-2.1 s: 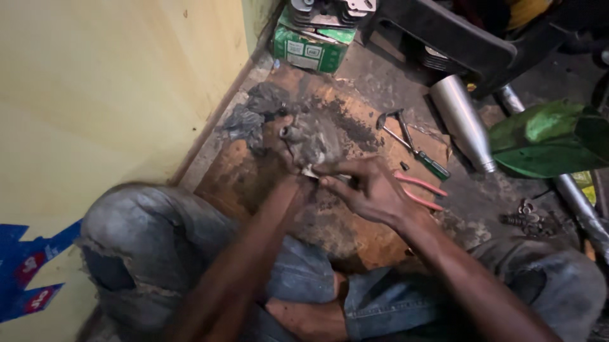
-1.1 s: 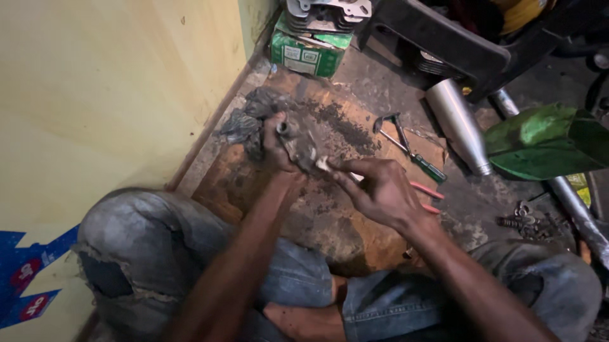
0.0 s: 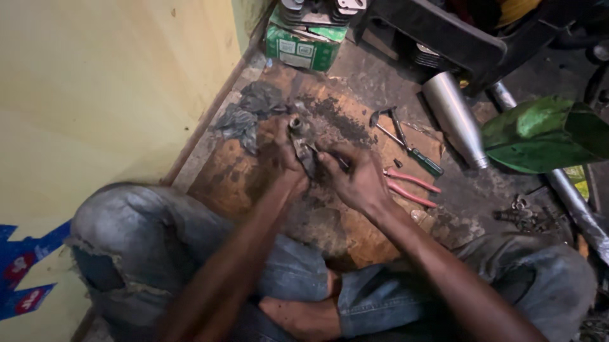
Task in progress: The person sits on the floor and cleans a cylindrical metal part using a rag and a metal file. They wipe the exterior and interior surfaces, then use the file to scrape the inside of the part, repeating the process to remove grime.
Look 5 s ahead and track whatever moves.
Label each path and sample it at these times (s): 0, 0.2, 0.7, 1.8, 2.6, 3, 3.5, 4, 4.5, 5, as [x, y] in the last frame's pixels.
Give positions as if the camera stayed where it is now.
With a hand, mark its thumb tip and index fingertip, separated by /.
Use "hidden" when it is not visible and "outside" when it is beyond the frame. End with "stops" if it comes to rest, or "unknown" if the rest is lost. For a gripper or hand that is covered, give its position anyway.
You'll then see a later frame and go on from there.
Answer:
flat metal scraper file: [321, 154] [320, 161] [322, 157] [335, 150] [327, 160] [323, 165] [320, 166] [321, 160] [323, 164] [319, 153]
left hand: [294, 124]/[304, 129] [289, 119]/[294, 129] [285, 115]/[297, 121] [307, 122]/[318, 130] [292, 114]/[304, 123] [290, 110]/[300, 120] [292, 109]/[303, 116] [296, 115]/[303, 118] [297, 118]/[282, 106] [304, 122]/[273, 109]
right hand: [324, 158]/[324, 151] [322, 167]/[322, 156] [323, 161]/[324, 153] [331, 156]/[333, 152] [326, 165]/[324, 153] [324, 164]/[322, 150] [326, 164]/[329, 152] [324, 164]/[321, 149] [330, 173]/[325, 160] [322, 157]/[323, 149]

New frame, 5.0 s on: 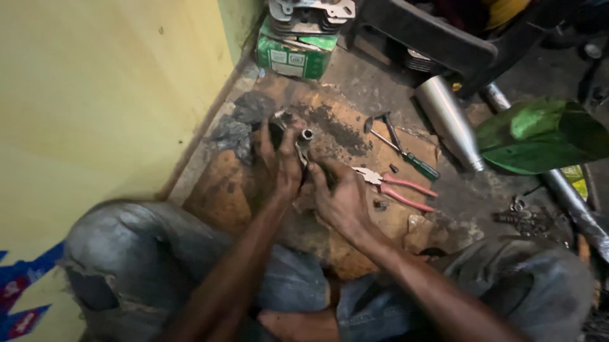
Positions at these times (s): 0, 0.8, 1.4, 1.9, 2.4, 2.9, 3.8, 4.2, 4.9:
round grimy metal engine cover: [300, 150] [293, 156] [301, 169] [301, 171] [312, 183] [300, 167] [301, 174] [289, 158] [292, 151]
flat metal scraper file: [310, 164] [304, 161] [321, 150] [328, 153] [318, 157] [335, 157] [322, 159] [324, 161] [289, 184]
left hand: [295, 134]/[264, 121] [277, 129]/[295, 134] [281, 129]/[311, 139] [280, 128]/[310, 146] [295, 136]/[327, 150] [290, 128]/[313, 143] [293, 129]/[310, 140] [285, 123]/[288, 119] [269, 122]/[280, 128]
right hand: [313, 168]/[314, 160] [309, 166]/[305, 151] [319, 175]/[305, 150] [333, 171]/[325, 137] [324, 173]/[316, 146] [334, 168]/[326, 151] [328, 167]/[315, 155] [328, 175]/[321, 150] [304, 196]/[297, 181]

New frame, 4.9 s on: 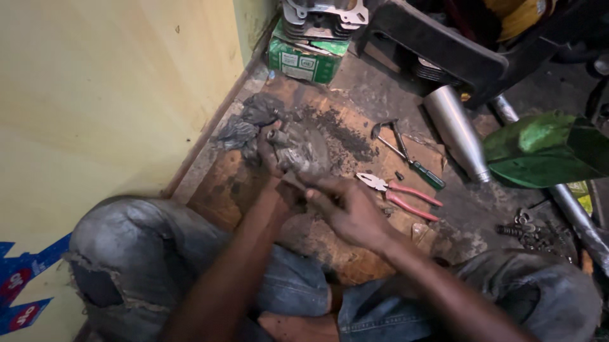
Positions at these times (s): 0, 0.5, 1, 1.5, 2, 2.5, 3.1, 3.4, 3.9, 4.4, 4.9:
round grimy metal engine cover: [302, 150] [297, 148] [289, 156] [291, 152] [298, 158] [298, 161] [298, 162] [306, 161] [298, 162] stops
flat metal scraper file: [300, 182] [298, 180] [300, 170] [305, 163] [308, 165] [308, 166] [311, 167] [317, 165] [310, 170] stops
left hand: [280, 120]/[290, 126] [273, 122]/[288, 126] [268, 128]/[285, 126] [267, 125]/[285, 125] [279, 125]/[295, 125] [281, 125]/[299, 129] [279, 126]/[297, 136] [289, 131]/[306, 139] [279, 128]/[297, 134] [280, 125]/[298, 131] [282, 125]/[302, 132]
right hand: [315, 196]/[307, 180] [308, 191]/[302, 176] [315, 187]/[304, 167] [319, 190]/[307, 160] [323, 187]/[314, 168] [323, 188]/[314, 166] [322, 184]/[315, 168] [323, 180]/[317, 162] [323, 198]/[315, 170] [320, 189]/[314, 169] [322, 185]/[316, 175]

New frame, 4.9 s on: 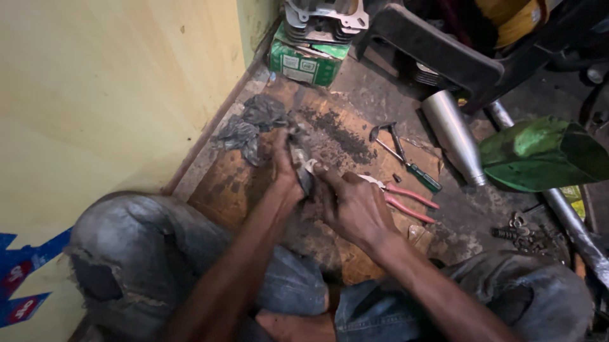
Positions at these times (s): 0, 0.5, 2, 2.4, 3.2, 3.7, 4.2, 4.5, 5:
round grimy metal engine cover: [301, 161] [301, 160] [306, 174] [304, 172] [309, 169] [308, 172] [311, 175] [305, 171] [305, 173]
flat metal scraper file: [314, 168] [330, 183] [327, 164] [328, 164] [325, 172] [329, 162] stops
left hand: [286, 124]/[305, 132] [282, 126]/[301, 131] [302, 137]/[320, 148] [304, 139]/[321, 151] [308, 140]/[326, 150] [297, 132]/[316, 141] [307, 136]/[326, 144] [304, 132]/[323, 140] [309, 136]/[327, 144]
right hand: [324, 184]/[319, 174] [327, 184]/[318, 165] [333, 177]/[325, 161] [332, 176]/[325, 160] [331, 179]/[322, 165] [338, 173]/[330, 156] [336, 173]/[328, 153] stops

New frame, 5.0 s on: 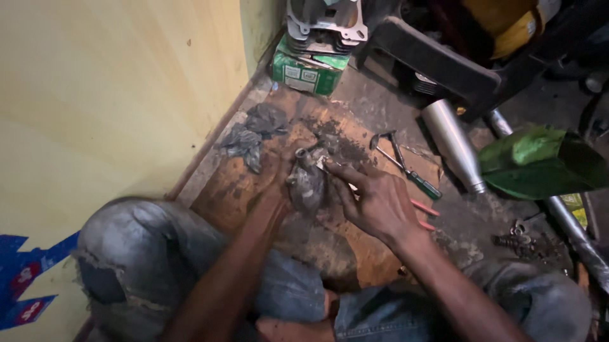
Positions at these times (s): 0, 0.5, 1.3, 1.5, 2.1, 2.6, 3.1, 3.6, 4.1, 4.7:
round grimy metal engine cover: [307, 181] [309, 178] [313, 168] [319, 162] [320, 165] [322, 158] [320, 158] [313, 154] stops
flat metal scraper file: [331, 171] [328, 165] [343, 161] [342, 170] [346, 180] [348, 152] [348, 152] [334, 156] [336, 163] [339, 162]
left hand: [312, 146]/[329, 154] [312, 144]/[330, 151] [318, 179]/[331, 138] [320, 195]/[332, 131] [322, 200]/[333, 133] [327, 194]/[340, 130] [322, 192]/[333, 133] [317, 187]/[328, 135] [318, 192]/[324, 133] [314, 190]/[325, 131]
right hand: [339, 181]/[328, 162] [338, 181]/[326, 161] [342, 175]/[343, 151] [346, 182]/[343, 167] [340, 184]/[337, 171] [354, 166]/[357, 167] [352, 169]/[354, 168] [337, 165]/[340, 152] [340, 167]/[343, 171] [344, 167]/[347, 165]

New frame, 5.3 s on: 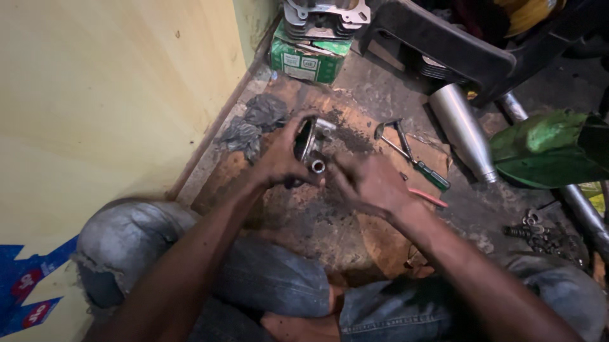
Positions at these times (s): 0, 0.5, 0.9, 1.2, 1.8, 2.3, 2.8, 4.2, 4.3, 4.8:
round grimy metal engine cover: [310, 147] [316, 151] [280, 131] [281, 131] [284, 138] [283, 143] [289, 147] [311, 171] stops
flat metal scraper file: [326, 160] [328, 167] [339, 160] [338, 165] [332, 171] [332, 170] [338, 160] [338, 139] [334, 151] [335, 148]
left hand: [321, 186]/[321, 116] [318, 190]/[326, 120] [319, 163]/[299, 93] [317, 171]/[302, 95] [316, 173]/[302, 103] [315, 166]/[296, 104] [317, 165]/[288, 118] [326, 164]/[328, 160] [324, 165]/[328, 154] [326, 157]/[330, 164]
right hand: [335, 167]/[341, 171] [337, 170]/[344, 181] [347, 166]/[354, 177] [336, 169]/[349, 174] [332, 172]/[344, 175] [334, 173]/[347, 173] [343, 166]/[359, 171] [350, 154]/[355, 154] [350, 161]/[349, 157] [354, 165]/[349, 157]

